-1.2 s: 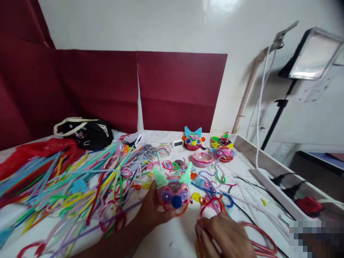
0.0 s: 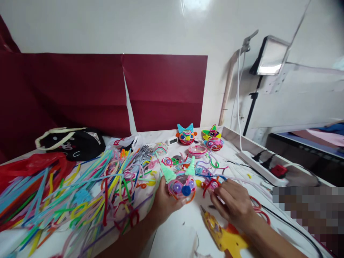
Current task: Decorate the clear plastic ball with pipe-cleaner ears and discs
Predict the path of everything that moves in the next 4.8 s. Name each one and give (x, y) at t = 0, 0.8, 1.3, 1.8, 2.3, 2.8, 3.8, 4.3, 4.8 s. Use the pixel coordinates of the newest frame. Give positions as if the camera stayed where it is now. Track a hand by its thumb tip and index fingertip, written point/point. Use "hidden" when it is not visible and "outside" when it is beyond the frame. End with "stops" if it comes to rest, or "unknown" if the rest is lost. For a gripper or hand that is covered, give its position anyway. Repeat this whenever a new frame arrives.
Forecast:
right hand: (213, 190)/(218, 204) (215, 187)/(224, 201) (215, 187)/(222, 200) (215, 186)/(224, 200) (218, 199)/(224, 212) (219, 203)/(226, 217) (272, 229)/(271, 227) (253, 252)/(241, 232) (256, 235)/(241, 223)

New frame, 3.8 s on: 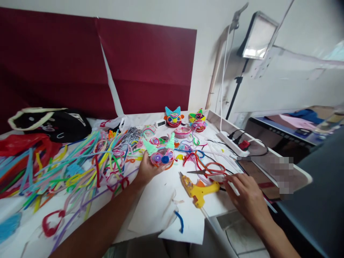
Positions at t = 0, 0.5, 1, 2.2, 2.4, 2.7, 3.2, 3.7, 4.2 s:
plastic ball with mint-green ears and blue nose: (162, 156) (161, 157) (161, 156) (159, 156) (157, 156) (156, 157) (153, 154) (160, 158) (156, 154)
left hand: (167, 167)/(154, 156) (166, 166)/(153, 157) (165, 167)/(153, 153) (161, 168)/(151, 154) (159, 167)/(149, 154) (156, 168)/(150, 153) (156, 165)/(146, 152) (163, 169)/(153, 153) (160, 165)/(149, 154)
right hand: (225, 182)/(225, 181) (211, 197)/(205, 187) (216, 188)/(207, 182) (218, 190)/(211, 180) (219, 189)/(215, 179) (220, 190)/(215, 179) (221, 190)/(216, 183) (220, 190)/(214, 185) (183, 156)/(177, 157)

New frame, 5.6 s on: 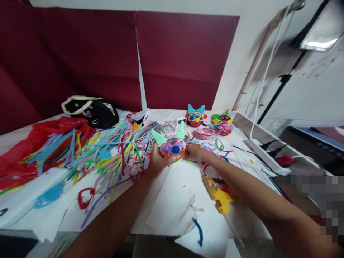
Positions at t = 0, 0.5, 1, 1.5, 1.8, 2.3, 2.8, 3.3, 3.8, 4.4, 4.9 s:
yellow pipe-cleaner disc: hidden hidden hidden (192, 157) (192, 179) (192, 179) (192, 179) (191, 178) (192, 179) (239, 200) (251, 198)
yellow pipe-cleaner disc: hidden hidden hidden (189, 158) (186, 178) stops
left hand: (177, 157)/(166, 141) (177, 157)/(165, 140) (177, 158)/(166, 140) (176, 158)/(165, 141) (176, 157)/(164, 142) (176, 157)/(164, 143) (177, 158)/(166, 140) (179, 158)/(166, 141) (177, 158)/(167, 143) (182, 159)/(170, 147) (182, 161)/(171, 147)
right hand: (182, 159)/(182, 155) (182, 157)/(183, 153) (182, 156)/(182, 152) (187, 158)/(188, 157) (189, 171)/(187, 169) (178, 158)/(178, 153) (189, 154)/(190, 151) (192, 182)/(190, 180) (196, 178)/(193, 182) (236, 203)/(234, 204) (250, 200)/(246, 196)

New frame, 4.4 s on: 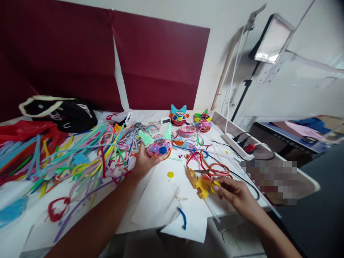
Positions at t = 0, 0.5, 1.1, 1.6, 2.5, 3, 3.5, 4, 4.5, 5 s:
plastic ball with mint-green ears and blue nose: (159, 148) (160, 149) (163, 150) (163, 151) (162, 153) (166, 158) (162, 151) (164, 146) (167, 143) (165, 145)
yellow pipe-cleaner disc: (215, 186) (225, 182) (223, 184) (223, 185) (224, 189) stops
left hand: (165, 156)/(154, 146) (165, 158)/(155, 145) (166, 159)/(157, 146) (167, 159)/(156, 146) (164, 164)/(157, 150) (167, 168)/(161, 148) (165, 162)/(155, 143) (169, 153)/(157, 137) (172, 151)/(161, 132) (170, 153)/(155, 132)
right hand: (213, 188)/(212, 190) (224, 184)/(222, 182) (223, 187)/(220, 182) (223, 188)/(221, 184) (224, 192)/(221, 188) unknown

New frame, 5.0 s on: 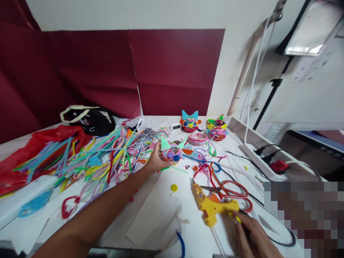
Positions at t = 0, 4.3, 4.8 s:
left hand: (175, 163)/(162, 138) (174, 168)/(170, 149) (174, 170)/(170, 148)

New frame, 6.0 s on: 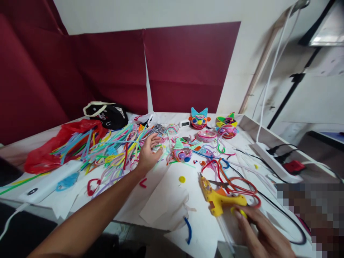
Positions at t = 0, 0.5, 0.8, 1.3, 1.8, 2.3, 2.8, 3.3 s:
yellow pipe-cleaner disc: (240, 211) (211, 169) (196, 163) (189, 166) (187, 171) (186, 174) (187, 168) (187, 168)
left hand: (162, 149)/(158, 135) (186, 164)/(186, 159) (197, 172)/(192, 169) (189, 164)/(188, 167) (188, 169)/(187, 176) (187, 170)/(185, 178) (190, 173)/(186, 173) (188, 171)/(188, 174)
right hand: (238, 218)/(238, 212) (209, 169)/(209, 170) (190, 167)/(195, 166) (189, 162)/(191, 167) (187, 167)/(190, 170) (184, 173)/(188, 173) (187, 169)/(192, 169) (186, 172)/(190, 171)

